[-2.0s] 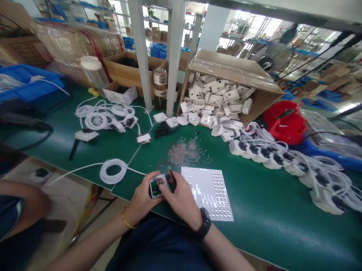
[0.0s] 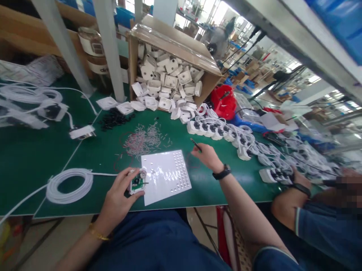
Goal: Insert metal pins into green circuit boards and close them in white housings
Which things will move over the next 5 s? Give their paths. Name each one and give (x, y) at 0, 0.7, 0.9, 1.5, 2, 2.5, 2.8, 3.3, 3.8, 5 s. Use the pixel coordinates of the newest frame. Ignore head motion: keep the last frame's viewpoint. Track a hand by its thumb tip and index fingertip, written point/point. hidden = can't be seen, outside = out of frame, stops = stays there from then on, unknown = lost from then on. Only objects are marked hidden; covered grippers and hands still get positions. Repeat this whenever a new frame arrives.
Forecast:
white corded housing with green circuit board: (136, 182) (134, 177) (133, 174) (123, 180) (127, 179) (125, 179) (127, 181) (129, 181) (128, 183) (127, 179)
dark metal tweezers: (197, 146) (194, 148) (198, 143) (125, 176) (133, 161) (134, 161) (137, 157) (124, 161) (124, 159) (145, 176)
left hand: (141, 189)/(137, 172) (142, 186)/(130, 166) (141, 184)/(126, 161) (135, 187)/(127, 168) (136, 191)/(127, 170) (136, 192)/(125, 169) (135, 194)/(122, 170) (136, 194)/(118, 170) (134, 195)/(123, 174) (126, 189)/(116, 165)
right hand: (194, 152)/(196, 153) (195, 153)/(195, 155) (196, 147)/(196, 147) (128, 181)/(125, 183) (131, 167)/(130, 170) (132, 167)/(131, 169) (129, 167)/(132, 169) (123, 169)/(126, 171) (124, 168)/(129, 170) (133, 181)/(130, 180)

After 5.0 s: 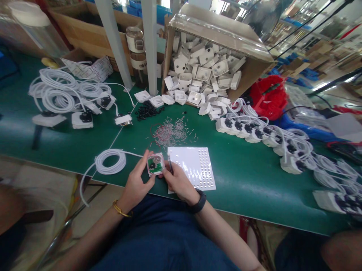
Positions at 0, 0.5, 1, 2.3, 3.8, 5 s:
white corded housing with green circuit board: (156, 165) (155, 165) (156, 164) (159, 166) (159, 165) (168, 177)
dark metal tweezers: (171, 166) (170, 167) (171, 166) (165, 109) hidden (223, 183)
left hand: (154, 173)/(147, 150) (150, 164)/(150, 152) (154, 173)/(150, 151) (153, 174)/(153, 154) (157, 173)/(155, 152) (169, 188)/(167, 166)
right hand: (160, 168)/(158, 167) (160, 171)/(158, 168) (160, 169)/(158, 168) (166, 115)/(164, 116) (162, 167)/(156, 168) (215, 179)/(212, 182)

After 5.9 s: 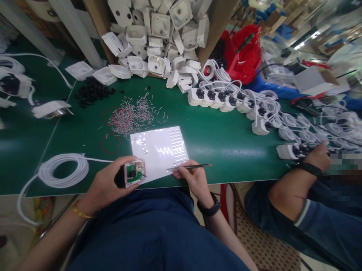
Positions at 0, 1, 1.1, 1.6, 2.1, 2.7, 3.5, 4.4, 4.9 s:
white corded housing with green circuit board: (134, 172) (129, 168) (129, 167) (130, 164) (129, 165) (127, 164) (126, 165) (133, 166) (140, 160)
dark metal tweezers: (191, 167) (187, 166) (178, 161) (155, 158) (154, 159) (154, 159) (148, 188) (132, 96) (108, 70)
left hand: (136, 183)/(133, 160) (132, 181)/(125, 157) (133, 179)/(124, 156) (136, 176)/(123, 153) (135, 176)/(122, 154) (135, 176)/(121, 153) (133, 177)/(120, 154) (132, 175)/(128, 155) (132, 174)/(141, 164)
right hand: (179, 166)/(180, 170) (178, 165)/(181, 165) (169, 161)/(172, 161) (140, 161)/(146, 160) (138, 161)/(142, 161) (137, 162)/(142, 161) (130, 180)/(123, 182) (126, 97)/(131, 104) (111, 75)/(112, 76)

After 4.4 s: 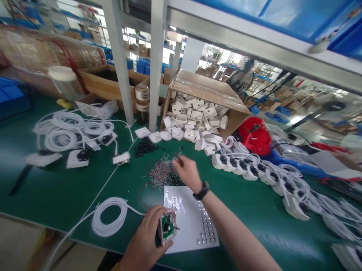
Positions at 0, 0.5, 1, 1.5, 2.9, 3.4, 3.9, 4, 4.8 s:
white corded housing with green circuit board: (168, 227) (169, 221) (169, 228) (169, 226) (164, 226) (163, 222) (163, 220) (163, 221) (164, 217)
dark metal tweezers: (179, 160) (163, 137) (235, 191) hidden hidden (182, 216) (180, 213) (181, 214) (181, 216)
white plastic cover with two holes: (166, 135) (166, 134) (224, 206) (231, 219) (168, 222) (165, 217) (165, 214) (165, 215) (165, 211)
left hand: (163, 239)/(168, 212) (157, 238)/(171, 227) (168, 237)/(167, 211) (171, 238)/(167, 207) (166, 232)/(168, 207) (160, 206)/(164, 207) (159, 205)/(164, 206) (161, 205)/(164, 208) (166, 225)/(164, 198)
right hand: (176, 160)/(176, 165) (164, 140)/(164, 140) (230, 190)/(233, 203) (248, 227)/(229, 208) (165, 232)/(169, 203) (163, 230)/(166, 222) (165, 227)/(165, 217) (165, 229)/(165, 218) (164, 226)/(168, 214)

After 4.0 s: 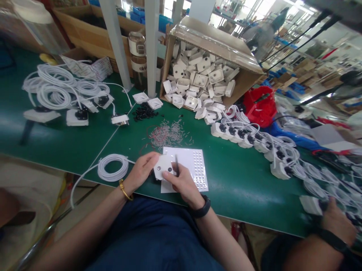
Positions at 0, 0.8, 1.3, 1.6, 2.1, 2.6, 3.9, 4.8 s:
white corded housing with green circuit board: (161, 169) (162, 166) (162, 166) (163, 160) (163, 160) (163, 161) (163, 175) (165, 178)
dark metal tweezers: (177, 165) (177, 167) (178, 166) (177, 161) (178, 161) (177, 163) (168, 169) (175, 177)
white plastic cover with two holes: (163, 166) (163, 164) (164, 164) (165, 158) (165, 158) (165, 159) (166, 174) (170, 177)
left hand: (159, 157)/(162, 161) (163, 173)/(162, 153) (164, 173)/(162, 154) (164, 167)/(161, 149) (167, 168)/(161, 149) (166, 168)/(162, 150) (162, 182)/(162, 163) (165, 185)/(167, 165)
right hand: (162, 173)/(163, 168) (162, 172)/(165, 166) (165, 170)/(165, 163) (166, 165)/(166, 159) (168, 164)/(166, 162) (167, 165)/(166, 161) (169, 183)/(165, 161) (172, 188)/(170, 167)

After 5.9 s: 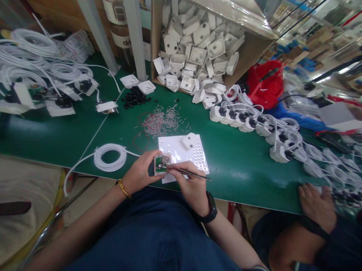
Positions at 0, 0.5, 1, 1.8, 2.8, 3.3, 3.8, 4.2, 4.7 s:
white corded housing with green circuit board: (162, 164) (163, 163) (162, 162) (161, 162) (160, 160) (143, 151) (161, 167) (162, 169) (163, 170)
dark metal tweezers: (188, 172) (183, 172) (172, 201) (173, 189) (200, 155) (192, 161) (218, 170) stops
left hand: (163, 174)/(162, 154) (164, 174)/(163, 155) (165, 172)/(161, 153) (162, 171)/(162, 153) (159, 167)/(156, 153) (136, 150)/(143, 143) (162, 178)/(163, 155) (164, 179)/(164, 158) (166, 179)/(164, 159)
right hand: (171, 170)/(171, 168) (168, 171)/(165, 171) (163, 178)/(156, 175) (165, 175)/(159, 167) (188, 150)/(186, 148) (185, 158)/(178, 149) (207, 164)/(205, 166) (206, 167)/(205, 170) (206, 167)/(205, 171)

